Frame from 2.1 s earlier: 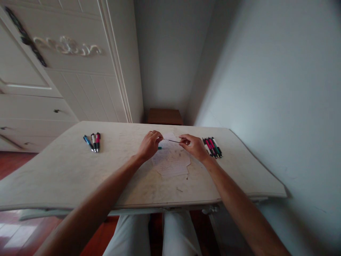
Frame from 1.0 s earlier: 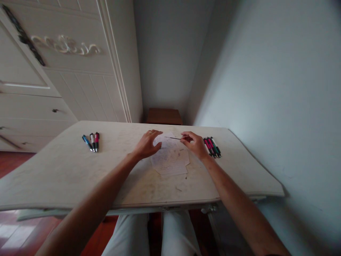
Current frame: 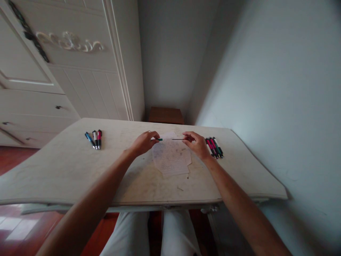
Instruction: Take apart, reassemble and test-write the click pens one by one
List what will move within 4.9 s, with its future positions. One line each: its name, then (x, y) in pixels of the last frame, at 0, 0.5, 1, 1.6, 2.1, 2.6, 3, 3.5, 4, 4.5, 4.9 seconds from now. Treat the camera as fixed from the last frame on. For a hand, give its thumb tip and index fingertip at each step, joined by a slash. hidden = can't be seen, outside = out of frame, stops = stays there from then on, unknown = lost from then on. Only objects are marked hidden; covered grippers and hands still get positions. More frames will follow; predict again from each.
teal click pen (barrel): (158, 139) (159, 140) (161, 141) (164, 144) (165, 145) (164, 141) (161, 136) (161, 137) (161, 139) stops
thin ink refill: (178, 139) (177, 139) (176, 141) (173, 145) (174, 145) (177, 140) (172, 134) (172, 135) (172, 137) (173, 139) (173, 140)
left hand: (158, 140)/(159, 140) (160, 141)/(162, 141) (163, 142)/(165, 142) (167, 144)/(169, 144) (167, 147)/(170, 144) (166, 142)/(168, 140) (163, 138)/(166, 136) (163, 139)/(165, 137) (162, 140)/(165, 139) (163, 141)/(166, 141) (163, 142)/(167, 141)
right hand: (184, 140)/(182, 135) (183, 140)/(182, 135) (182, 142)/(180, 137) (177, 145)/(175, 142) (178, 142)/(175, 142) (191, 132)/(187, 132) (183, 147)/(181, 147) (183, 148)/(182, 149) (184, 148)/(183, 149) (184, 141)/(183, 142) (183, 140)/(181, 140)

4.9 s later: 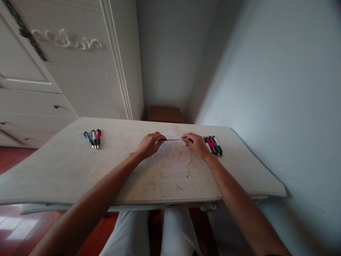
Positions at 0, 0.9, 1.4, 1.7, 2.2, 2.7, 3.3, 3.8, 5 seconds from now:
teal click pen (barrel): (161, 140) (165, 144) (163, 147) (163, 147) (164, 147) (163, 146) (163, 144) (163, 142) (162, 140)
thin ink refill: (173, 139) (174, 143) (172, 147) (172, 147) (172, 147) (173, 146) (175, 143) (175, 142) (173, 138)
black pen grip section: (189, 136) (189, 136) (189, 136) (189, 136) (189, 136) (189, 136) (189, 137) (189, 138) (182, 136)
left hand: (163, 141)/(166, 140) (166, 145)/(170, 145) (165, 147)/(168, 146) (165, 148)/(169, 148) (166, 148)/(169, 147) (166, 146)/(169, 146) (167, 144)/(169, 144) (167, 143)/(169, 143) (166, 141)/(168, 140)
right hand: (183, 139)/(181, 139) (179, 144)/(177, 144) (178, 148)/(174, 144) (176, 149)/(173, 144) (176, 147)/(173, 143) (177, 147)/(174, 143) (185, 136)/(185, 132) (190, 134)/(189, 134) (186, 135)/(187, 134)

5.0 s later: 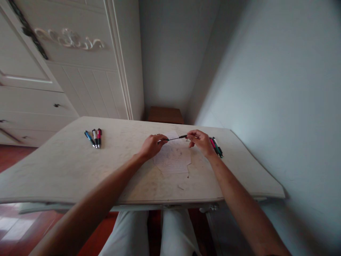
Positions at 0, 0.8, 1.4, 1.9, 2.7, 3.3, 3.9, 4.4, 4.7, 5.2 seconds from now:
teal click pen (barrel): (163, 140) (166, 144) (167, 142) (168, 139) (170, 138) stops
black pen grip section: (183, 137) (174, 143) (174, 142) (177, 139) (179, 138) stops
left hand: (167, 141)/(168, 140) (168, 145)/(170, 144) (169, 144)/(171, 142) (168, 140)/(167, 137) (165, 136)/(165, 141) (165, 134)/(164, 140) (166, 134)/(165, 137) (167, 136)/(166, 136) (167, 138)/(167, 137) (167, 135)/(167, 141)
right hand: (187, 136)/(188, 135) (178, 144)/(177, 142) (178, 140)/(178, 147) (181, 138)/(180, 143) (184, 136)/(184, 142) stops

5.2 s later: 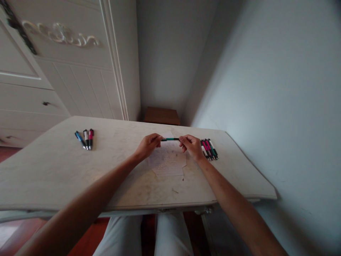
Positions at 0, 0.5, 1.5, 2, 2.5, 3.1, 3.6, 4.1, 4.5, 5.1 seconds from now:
left hand: (162, 137)/(162, 142) (163, 136)/(162, 144) (163, 140)/(164, 139) (160, 136)/(159, 134) (158, 136)/(158, 134) (158, 137)/(159, 134) (158, 136)/(158, 133) (160, 138)/(159, 136) (164, 143)/(160, 133) (161, 139)/(160, 145)
right hand: (181, 137)/(181, 143) (182, 136)/(181, 143) (180, 138)/(183, 144) (194, 131)/(191, 133) (184, 140)/(182, 140) (180, 140)/(181, 139) (179, 140)/(180, 139) (179, 140)/(180, 139) (179, 139)/(180, 139) (182, 137)/(182, 137)

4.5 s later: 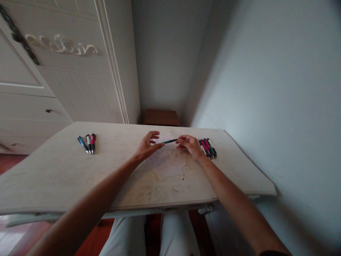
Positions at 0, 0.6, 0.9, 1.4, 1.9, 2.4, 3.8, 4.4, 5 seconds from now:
left hand: (164, 144)/(159, 135) (160, 140)/(159, 147) (160, 142)/(160, 139) (160, 140)/(160, 143) (160, 138)/(158, 146) (159, 136)/(160, 141) (161, 138)/(160, 142) (162, 139)/(161, 143) (162, 144)/(161, 142)

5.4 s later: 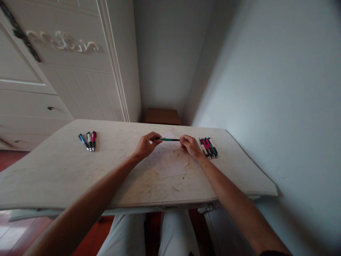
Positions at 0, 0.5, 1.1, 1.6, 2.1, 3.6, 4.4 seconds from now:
teal click pen (barrel): (166, 139) (161, 140) (143, 143) (143, 143) (145, 144) (145, 145) (149, 148)
black pen grip section: (176, 140) (169, 145) (147, 151) (147, 152) (148, 153) (149, 154) (152, 160)
small metal pen tip cone: hidden (174, 150) (149, 156) (149, 157) (150, 158) (151, 160) (154, 167)
left hand: (162, 140)/(161, 138) (153, 126)/(154, 135) (139, 125)/(141, 129) (140, 130)/(140, 129) (141, 128)/(145, 129) (141, 131)/(146, 128) (146, 129)/(157, 130)
right hand: (179, 138)/(182, 144) (185, 134)/(182, 147) (187, 133)/(181, 145) (183, 135)/(179, 147) (183, 135)/(179, 147) stops

